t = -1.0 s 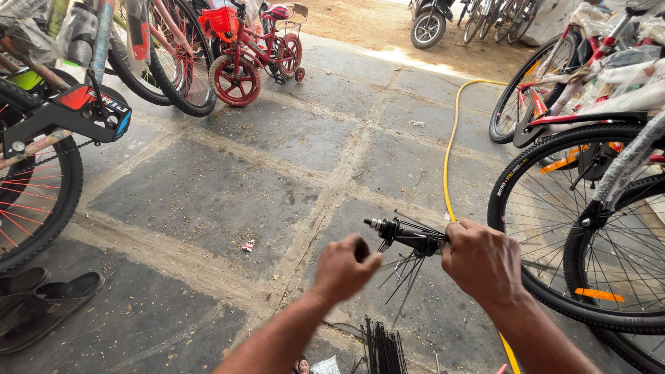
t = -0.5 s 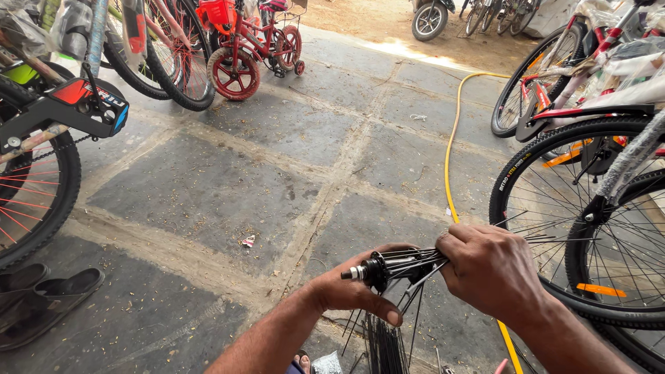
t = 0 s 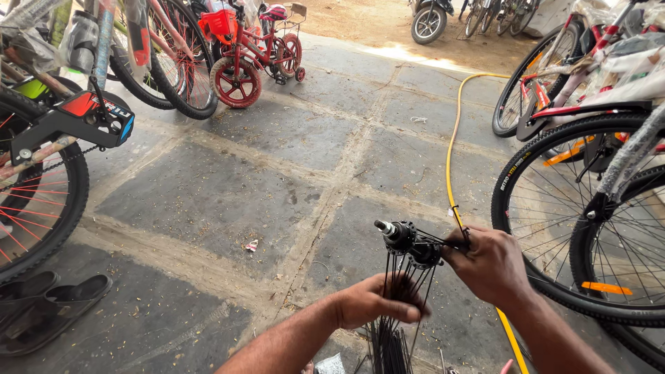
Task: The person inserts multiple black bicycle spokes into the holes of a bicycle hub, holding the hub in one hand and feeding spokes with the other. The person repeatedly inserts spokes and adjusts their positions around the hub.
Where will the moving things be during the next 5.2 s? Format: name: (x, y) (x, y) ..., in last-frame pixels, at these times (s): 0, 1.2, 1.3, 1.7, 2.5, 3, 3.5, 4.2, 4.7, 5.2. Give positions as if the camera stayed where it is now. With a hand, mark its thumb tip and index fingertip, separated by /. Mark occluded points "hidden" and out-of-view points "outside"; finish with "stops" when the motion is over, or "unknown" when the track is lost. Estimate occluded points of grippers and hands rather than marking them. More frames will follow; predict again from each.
black bicycle hub with spokes: (412, 243) (366, 290) (350, 292) (342, 300) (360, 326) (372, 316) (376, 321) (381, 321) (385, 317) (386, 317)
small bunch of black spokes: (461, 229) (438, 344) (443, 340) (432, 346) (413, 344) (494, 318) (474, 311) (462, 316) (468, 296) (486, 296)
left hand: (415, 312)/(419, 303) (352, 286)/(324, 292) (336, 286)/(319, 286) (309, 288)/(300, 293) (322, 292)/(318, 303) (325, 283)/(323, 287) (333, 288)/(330, 291) (336, 287)/(333, 291) (353, 285)/(337, 285) (353, 284)/(337, 286)
right hand: (444, 246)/(447, 254) (418, 337)/(416, 329) (425, 344)/(420, 338) (427, 348)/(419, 350) (403, 330)/(395, 347) (482, 315)/(461, 316) (463, 308)/(444, 313) (448, 313)/(431, 317) (462, 290)/(450, 297) (483, 294)/(465, 298)

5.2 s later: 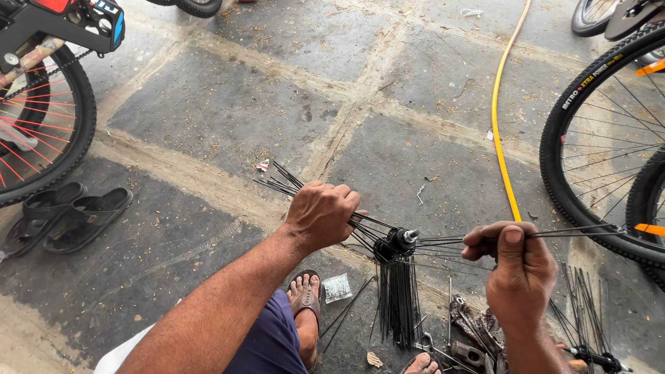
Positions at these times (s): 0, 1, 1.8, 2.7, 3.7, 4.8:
black bicycle hub with spokes: (395, 245) (401, 242) (392, 222) (383, 198) (392, 205) (394, 226)
small bunch of black spokes: (514, 235) (476, 255) hidden hidden hidden hidden
small bunch of black spokes: hidden hidden hidden (462, 263) (496, 233) (536, 226)
left hand: (361, 209)/(343, 210) (366, 206)/(345, 208) (340, 195)/(328, 200) (338, 172)/(321, 179) (339, 177)/(332, 179) (344, 184)/(336, 184)
right hand: (511, 233)/(487, 234) (455, 247)/(445, 244) (416, 302)/(423, 304) (465, 258)/(455, 263) (504, 230)/(484, 225) (576, 217)/(556, 209)

